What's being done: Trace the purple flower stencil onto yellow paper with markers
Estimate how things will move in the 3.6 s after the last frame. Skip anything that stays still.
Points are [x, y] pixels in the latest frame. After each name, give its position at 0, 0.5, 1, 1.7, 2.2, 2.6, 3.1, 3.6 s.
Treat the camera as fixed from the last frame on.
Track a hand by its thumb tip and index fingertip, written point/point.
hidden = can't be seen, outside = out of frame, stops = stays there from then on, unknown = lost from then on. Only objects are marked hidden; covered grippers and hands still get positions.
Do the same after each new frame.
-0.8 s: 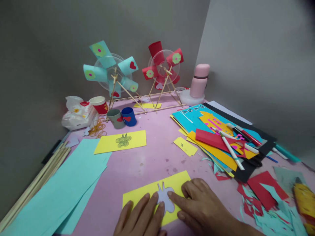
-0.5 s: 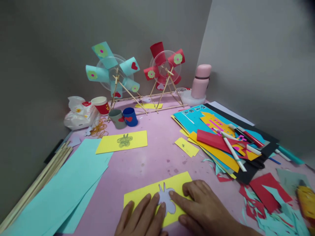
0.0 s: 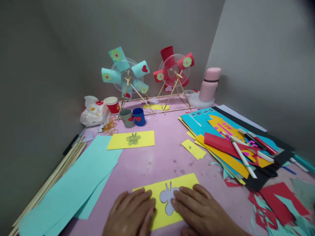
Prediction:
right hand: outside/[173, 204] [180, 233]/[173, 205] [173, 235]/[169, 200] [169, 229]/[166, 204] [176, 232]/[166, 210] [182, 230]/[170, 220] [185, 222]/[171, 210] [194, 201]/[181, 198]

